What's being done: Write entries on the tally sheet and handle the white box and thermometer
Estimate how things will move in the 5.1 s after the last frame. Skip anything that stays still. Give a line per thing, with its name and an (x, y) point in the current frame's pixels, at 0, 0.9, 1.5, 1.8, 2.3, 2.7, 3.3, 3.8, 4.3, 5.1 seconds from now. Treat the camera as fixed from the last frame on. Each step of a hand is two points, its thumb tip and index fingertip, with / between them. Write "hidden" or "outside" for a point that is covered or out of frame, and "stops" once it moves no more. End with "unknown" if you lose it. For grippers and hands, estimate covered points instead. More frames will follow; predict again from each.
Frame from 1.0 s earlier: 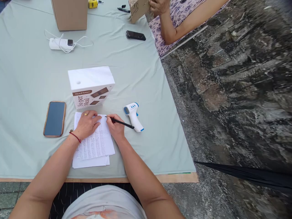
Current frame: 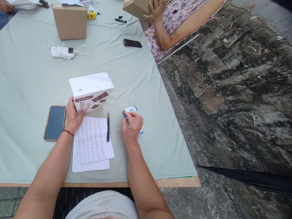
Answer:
black pen: (108, 127) (108, 127) (108, 127) (108, 127) (108, 127) (108, 127) (108, 127) (108, 127) (114, 129) (123, 118)
white and blue infrared thermometer: (132, 115) (123, 111) (106, 99) (104, 98) (103, 96) (102, 94) (141, 119) (131, 124) (134, 128) (134, 128)
right hand: (124, 119)/(123, 112) (118, 113)/(117, 113) (104, 108)/(102, 110) (101, 106)/(99, 108) (100, 105)/(98, 108) (100, 104)/(100, 109) (128, 126)/(125, 126) (125, 128)/(131, 122) (112, 122)/(109, 116) (106, 121)/(107, 121)

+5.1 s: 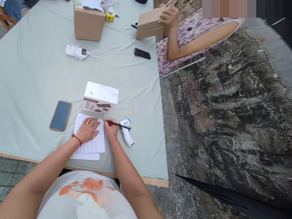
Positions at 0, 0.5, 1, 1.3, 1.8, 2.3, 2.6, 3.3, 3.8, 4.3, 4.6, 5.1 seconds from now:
black pen: (118, 124) (113, 125) (112, 125) (112, 125) (112, 125) (114, 125) (113, 125) (114, 125) (107, 132) (105, 134) stops
white and blue infrared thermometer: (126, 131) (126, 131) (126, 131) (126, 131) (126, 131) (126, 131) (126, 131) (126, 131) (126, 131) (126, 131) (126, 131) (121, 122)
left hand: (98, 130)/(100, 123) (99, 130)/(100, 123) (98, 130)/(100, 123) (99, 130)/(101, 123) (98, 131)/(101, 123) (99, 131)/(100, 123) (98, 130)/(101, 123) (98, 130)/(100, 123) (95, 129)/(97, 125) (86, 111)/(83, 97) (89, 109)/(86, 99) (86, 105)/(87, 101)
right hand: (105, 121)/(105, 121) (104, 122)/(103, 123) (103, 122)/(103, 123) (103, 122)/(103, 123) (103, 122)/(103, 124) (105, 122)/(104, 123) (104, 123)/(104, 124) (106, 122)/(105, 123) (110, 127)/(106, 120) (111, 129)/(105, 123) (112, 131)/(109, 124) (116, 124)/(117, 122)

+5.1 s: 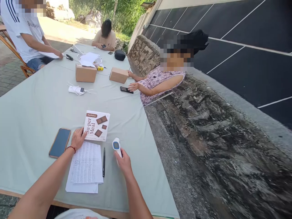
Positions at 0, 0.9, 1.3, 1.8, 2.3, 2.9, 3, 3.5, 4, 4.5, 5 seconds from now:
black pen: (104, 162) (104, 162) (104, 162) (104, 162) (104, 162) (104, 162) (104, 162) (108, 158) (113, 156) (112, 154) (110, 155)
white and blue infrared thermometer: (117, 148) (103, 129) (102, 130) (132, 143) (135, 148) (123, 152) (121, 154) stops
left hand: (86, 131)/(87, 128) (86, 132)/(87, 128) (86, 132)/(87, 129) (86, 130)/(86, 128) (88, 133)/(82, 122) (88, 134)/(83, 124) (90, 136)/(83, 124) (93, 142)/(82, 122) (95, 145)/(84, 123) stops
right hand: (115, 150)/(116, 149) (101, 130)/(101, 135) (100, 131)/(100, 135) (113, 146)/(111, 148) (118, 150)/(117, 148) (118, 154)/(124, 149) (113, 153)/(116, 149) (111, 152)/(109, 146) (103, 149)/(102, 149) (102, 150)/(100, 150) (101, 150)/(100, 151)

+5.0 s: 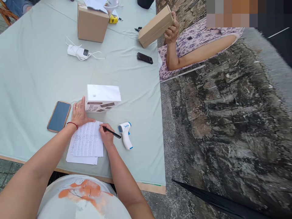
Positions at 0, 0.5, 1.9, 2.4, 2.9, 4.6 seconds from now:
black pen: (111, 131) (111, 131) (112, 131) (109, 137) (108, 144) (108, 144)
white and blue infrared thermometer: (125, 134) (125, 134) (125, 134) (125, 134) (127, 131) (102, 120)
white Super Meal box: (103, 99) (103, 99) (103, 99) (102, 98) (98, 100) (96, 100)
left hand: (95, 121)/(83, 96) (95, 121)/(84, 96) (95, 121)/(83, 96) (89, 109)/(80, 96) (84, 105)/(84, 100) (84, 107)/(83, 101)
right hand: (101, 127)/(100, 127) (102, 126)/(100, 127) (103, 126)/(101, 127) (109, 128)/(106, 123) (116, 132)/(115, 125) (99, 120)/(96, 124)

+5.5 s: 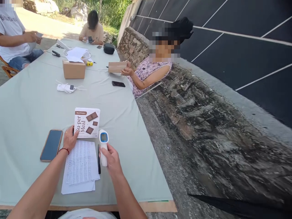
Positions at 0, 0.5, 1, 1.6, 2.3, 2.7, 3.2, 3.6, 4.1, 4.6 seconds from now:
black pen: (99, 160) (99, 160) (99, 160) (97, 162) (106, 150) (103, 150) stops
white and blue infrared thermometer: (104, 143) (123, 145) (118, 146) (120, 151) stops
white Super Meal box: (87, 123) (86, 121) (89, 122) (92, 122) stops
left hand: (77, 130)/(76, 125) (80, 132)/(75, 124) (83, 134)/(74, 123) (89, 143)/(75, 122) stops
right hand: (101, 147)/(100, 148) (118, 150)/(116, 152) (117, 152)/(121, 146) (100, 151)/(101, 146) (103, 147)/(101, 147) (98, 148)/(98, 149) stops

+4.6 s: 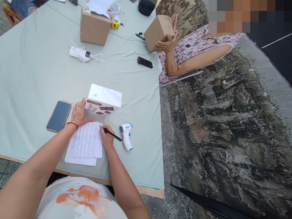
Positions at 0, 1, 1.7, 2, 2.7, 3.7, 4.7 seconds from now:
black pen: (111, 133) (112, 134) (113, 134) (113, 138) (105, 139) stops
white and blue infrared thermometer: (126, 136) (126, 136) (126, 136) (126, 136) (126, 129) (111, 109) (111, 110)
left hand: (95, 121)/(85, 97) (95, 121)/(85, 96) (95, 120)/(84, 97) (91, 113)/(83, 96) (90, 109)/(85, 99) (88, 108)/(87, 103) (88, 108)/(87, 103)
right hand: (102, 128)/(101, 129) (103, 128)/(102, 130) (103, 129)/(103, 130) (106, 129)/(105, 128) (119, 133)/(120, 126) (108, 111)/(104, 113) (108, 112)/(106, 115)

